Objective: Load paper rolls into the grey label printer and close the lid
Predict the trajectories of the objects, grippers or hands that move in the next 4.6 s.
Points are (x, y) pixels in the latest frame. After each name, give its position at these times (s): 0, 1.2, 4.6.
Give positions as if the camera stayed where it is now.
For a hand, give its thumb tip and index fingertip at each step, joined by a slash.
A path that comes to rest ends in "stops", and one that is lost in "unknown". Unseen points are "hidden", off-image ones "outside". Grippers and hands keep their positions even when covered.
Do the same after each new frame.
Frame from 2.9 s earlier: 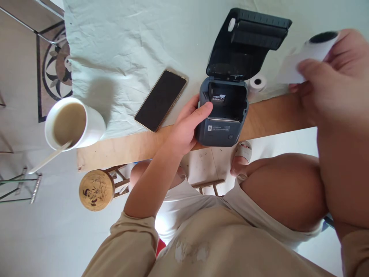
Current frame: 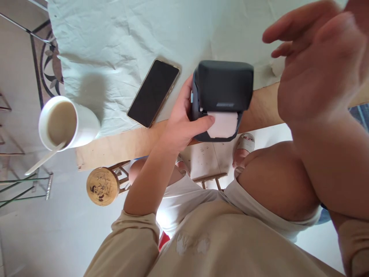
paper roll with wide black core: (278, 68) (278, 68) (236, 70)
paper roll with narrow core: (223, 124) (220, 125) (259, 78)
left hand: (215, 117)/(203, 72) (189, 83)/(207, 82) (200, 83)/(207, 69)
right hand: (337, 31)/outside (235, 103)/(226, 64) (234, 88)/(233, 47)

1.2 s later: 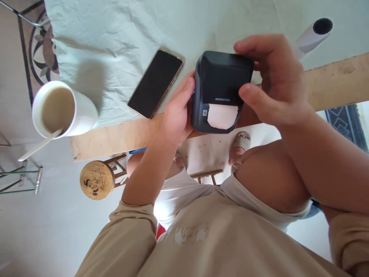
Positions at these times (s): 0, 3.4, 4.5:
paper roll with wide black core: (313, 37) (239, 61) (226, 111)
paper roll with narrow core: (222, 116) (261, 72) (261, 72)
left hand: (194, 73)/(212, 72) (205, 73)/(212, 61) (223, 103)/(211, 63)
right hand: (238, 94)/(232, 55) (237, 80)/(239, 39) (318, 15)/outside

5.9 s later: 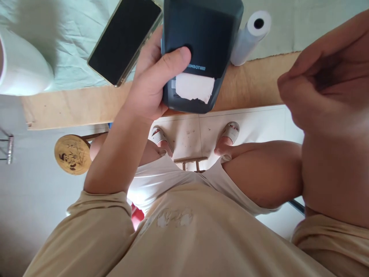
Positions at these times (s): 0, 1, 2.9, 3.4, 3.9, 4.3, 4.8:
grey label printer: (199, 52) (194, 60) (188, 52) (199, 56) (197, 58) (194, 52) (193, 54)
left hand: (189, 48)/(198, 40) (141, 5)/(180, 29) (186, 20)/(182, 29) (181, 12)/(181, 13) (188, 41)/(186, 39) (195, 43)/(189, 39) (188, 41)/(185, 36)
right hand: (288, 76)/(280, 76) (260, 114)/(248, 118) unknown

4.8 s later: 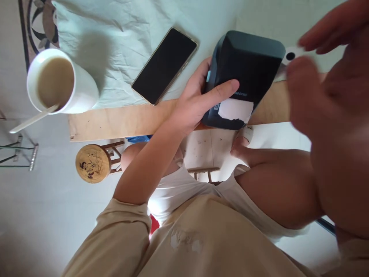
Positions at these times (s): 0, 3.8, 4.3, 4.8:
grey label printer: (241, 81) (232, 80) (233, 80) (237, 82)
paper roll with wide black core: (236, 110) hidden (329, 21) (329, 21)
paper roll with narrow core: (289, 60) (265, 54) (241, 89) (238, 94)
left hand: (240, 72)/(236, 68) (228, 57)/(231, 66) (232, 70)/(230, 56) (238, 97)/(230, 49)
right hand: (322, 60)/(294, 44) (264, 57)/(260, 42) (239, 112)/(246, 104) (353, 19)/outside

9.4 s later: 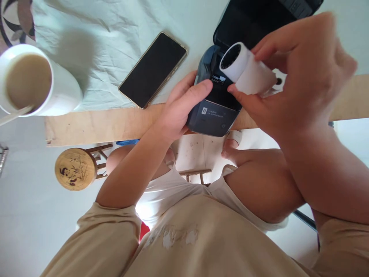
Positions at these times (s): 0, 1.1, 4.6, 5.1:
paper roll with wide black core: (247, 69) (216, 120) (280, 75) (280, 75)
paper roll with narrow core: (278, 82) (278, 82) (267, 86) (259, 76)
left hand: (216, 72)/(212, 82) (212, 103)/(220, 58) (209, 67)/(211, 82) (209, 69)/(213, 80)
right hand: (239, 81)/(247, 69) (295, 64)/(277, 34) (257, 99)/(263, 72) unknown

